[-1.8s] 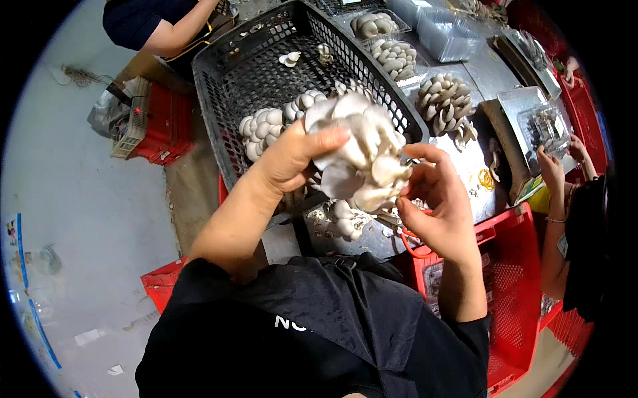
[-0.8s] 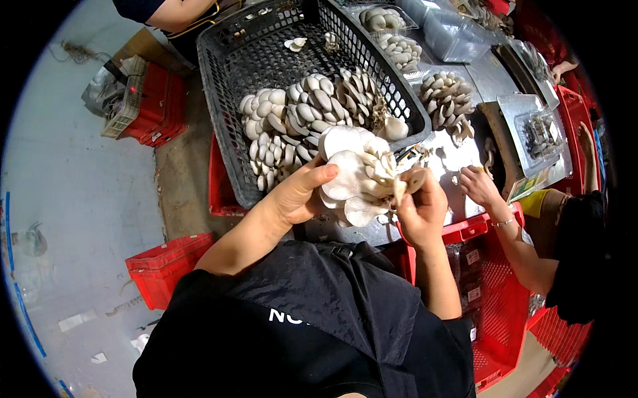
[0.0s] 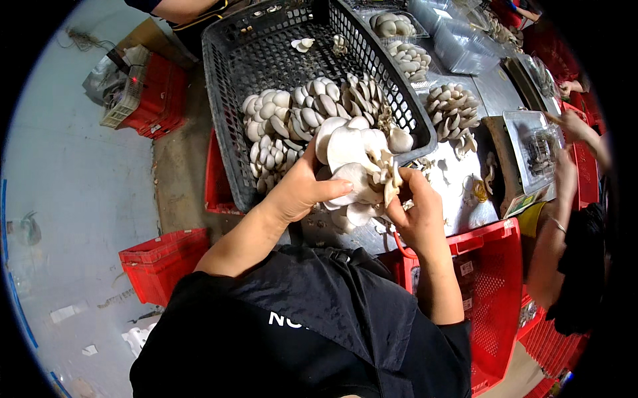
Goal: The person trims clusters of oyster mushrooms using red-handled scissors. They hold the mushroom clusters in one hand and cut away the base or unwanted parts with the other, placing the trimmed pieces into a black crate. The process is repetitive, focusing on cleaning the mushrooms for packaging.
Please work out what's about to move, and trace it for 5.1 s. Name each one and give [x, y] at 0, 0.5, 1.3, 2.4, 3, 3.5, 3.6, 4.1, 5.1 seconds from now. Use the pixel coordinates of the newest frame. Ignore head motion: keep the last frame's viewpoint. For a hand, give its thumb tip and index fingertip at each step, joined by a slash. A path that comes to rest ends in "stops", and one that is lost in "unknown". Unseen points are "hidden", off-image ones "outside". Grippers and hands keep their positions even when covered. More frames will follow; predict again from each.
pale oyster mushroom cluster: [356, 167] [350, 171] [342, 156] [489, 176] [482, 166] [472, 183] stops
small oyster mushroom cluster: [399, 139] [399, 139] [399, 139] [399, 139] [399, 139] [399, 139] [399, 139] [388, 147] [378, 167]
left hand: [349, 186]/[349, 136] [339, 178]/[356, 143] [348, 193]/[350, 132] [420, 162]/[430, 154] [480, 187]/[471, 148] [415, 153]/[420, 148] [380, 123]/[384, 120] [324, 84]/[328, 80] [354, 142]/[382, 144]
right hand: [387, 195]/[395, 179] [395, 179]/[400, 168] [384, 194]/[392, 172] [463, 195]/[466, 176] [482, 197]/[478, 191] [484, 175]/[486, 168] [454, 131]/[456, 122] [388, 119]/[391, 107] [420, 211]/[422, 196]

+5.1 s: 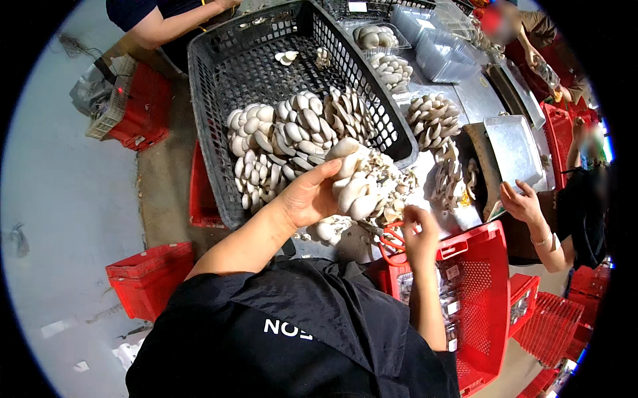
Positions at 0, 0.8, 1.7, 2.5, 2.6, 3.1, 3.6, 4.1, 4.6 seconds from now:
small oyster mushroom cluster: [363, 181] [332, 187] [371, 219] [348, 207] [346, 212] [351, 210] [350, 210] [344, 216] [330, 225]
red-handled scissors: [390, 238] [410, 242] [395, 251] [372, 246] [377, 250] stops
left hand: [340, 158]/[366, 158] [303, 159]/[336, 159] [357, 201]/[377, 200] [321, 166]/[363, 178] [325, 171]/[361, 183] [348, 214]/[352, 172] [360, 240]/[352, 176] [324, 244]/[357, 178] [296, 264]/[356, 193]
right hand: [405, 221]/[406, 206] [409, 254]/[404, 231] [378, 252]/[394, 228] [378, 239]/[375, 228] [380, 224]/[386, 209] [367, 213]/[375, 191] [368, 206]/[372, 194] [403, 213]/[402, 201] [349, 242]/[355, 200]

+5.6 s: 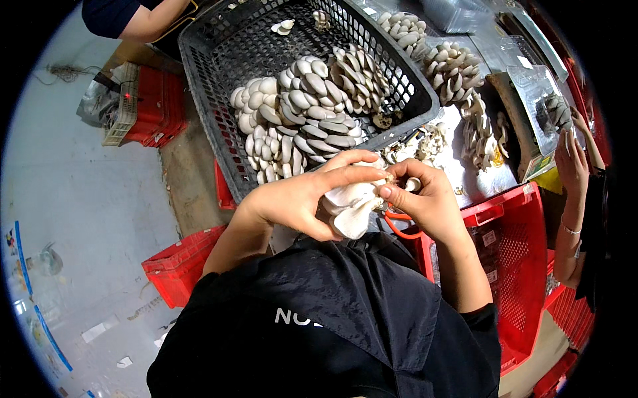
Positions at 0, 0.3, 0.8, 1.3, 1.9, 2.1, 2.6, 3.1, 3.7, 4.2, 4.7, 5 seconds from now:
small oyster mushroom cluster: [354, 202] [360, 207] [362, 191] [350, 188] [358, 168] [330, 165] [362, 168] [456, 115] [496, 129] stops
large oyster mushroom cluster: [254, 101] [254, 101] [254, 101] [254, 101] [254, 101] [254, 101] [254, 101] [254, 101] [254, 101] [254, 101] [279, 104] [280, 97]
left hand: [336, 240]/[381, 178] [341, 238]/[382, 178] [347, 232]/[371, 157] [348, 199]/[370, 150] [342, 157]/[364, 129] [298, 156]/[347, 118] [352, 158]/[380, 133] [472, 110]/[472, 95] [499, 139]/[503, 138] [429, 164]/[454, 157] [260, 64]/[260, 76] [270, 73]/[267, 87]
right hand: [382, 187]/[387, 184] [388, 195]/[399, 190] [403, 165]/[401, 171] [375, 194]/[383, 167] [404, 154]/[414, 156] [446, 148]/[443, 144] [403, 169]/[400, 161] [432, 193]/[435, 181] [451, 209]/[456, 200] [466, 166]/[467, 155] [276, 84]/[258, 64] [281, 101]/[259, 79]

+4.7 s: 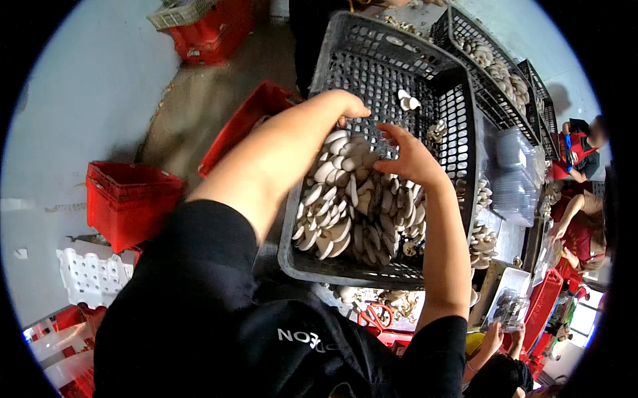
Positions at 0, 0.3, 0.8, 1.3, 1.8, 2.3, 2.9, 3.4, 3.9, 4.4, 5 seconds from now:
large oyster mushroom cluster: [344, 154] [351, 151] [342, 143] [336, 144] [344, 132] [413, 202] [424, 277] [404, 286] [382, 286] [406, 284] [348, 244]
left hand: [369, 114]/[352, 117] [364, 125]/[346, 127] [374, 119]/[343, 124] [371, 126]/[349, 137] [389, 112]/[357, 117] [440, 193]/[447, 182] [444, 249]/[453, 281] [417, 288]/[422, 269] [398, 304]/[402, 271] [393, 307]/[405, 250] [372, 263]/[374, 249]
right hand: [381, 166]/[381, 128] [364, 174]/[362, 132] [367, 159]/[373, 130] [365, 168]/[374, 132] [369, 156]/[385, 116] [522, 188]/[508, 147] [449, 309]/[445, 291] [434, 342]/[434, 302] [407, 325]/[414, 304] [436, 321]/[434, 299] [435, 335]/[433, 314]

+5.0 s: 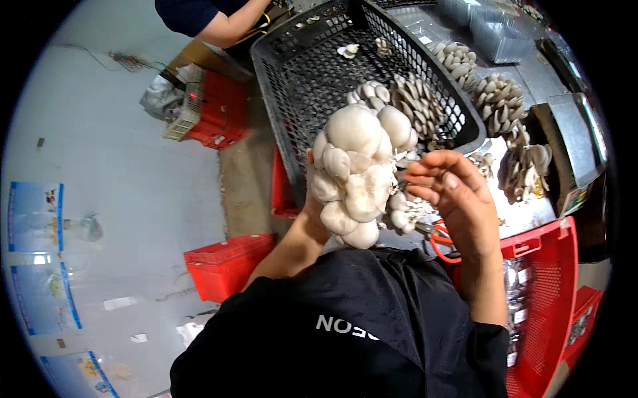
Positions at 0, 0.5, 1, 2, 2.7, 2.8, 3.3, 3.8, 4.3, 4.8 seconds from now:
large oyster mushroom cluster: [359, 171] [370, 170] [414, 164] [346, 124] [366, 136] [365, 136] [360, 142] [367, 148] [345, 143] [381, 153]
red-handled scissors: [441, 238] [441, 238] [441, 238] [454, 250] [432, 180] [432, 180] [433, 200] [453, 216] [445, 232] [440, 249]
left hand: [358, 162]/[366, 155] [375, 173]/[375, 155] [365, 150]/[377, 127] [312, 131]/[347, 119] [325, 129]/[373, 126] [328, 131]/[373, 131] [345, 147]/[376, 143] [331, 136]/[379, 128] [306, 138]/[360, 128] [358, 150]/[394, 148]
right hand: [446, 176]/[427, 157] [405, 207]/[415, 176] [424, 186]/[426, 160] [461, 261]/[459, 241] [414, 208]/[432, 146] [421, 203]/[431, 147] [426, 211]/[422, 179] [440, 216]/[453, 187] [449, 238]/[439, 219] [436, 189]/[430, 160]

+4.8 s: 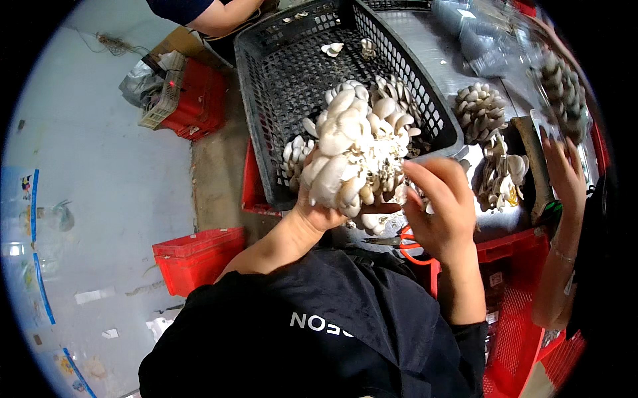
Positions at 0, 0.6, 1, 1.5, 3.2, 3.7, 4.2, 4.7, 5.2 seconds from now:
large oyster mushroom cluster: [357, 152] [367, 153] [362, 151] [362, 149] [337, 159] [343, 178] [357, 189] [363, 194] [370, 188]
left hand: [334, 148]/[370, 149] [331, 143]/[371, 140] [331, 143]/[367, 144] [339, 145]/[371, 147] [317, 137]/[356, 133] [327, 165]/[352, 168] [339, 182]/[350, 175] [312, 175]/[341, 174] [343, 200]/[363, 144]
right hand: [411, 191]/[407, 162] [386, 198]/[383, 159] [390, 193]/[383, 168] [404, 172]/[402, 160] [442, 196]/[445, 185] [377, 197]/[391, 171] [380, 212]/[393, 188] [393, 202]/[401, 186] [397, 187]/[403, 179]

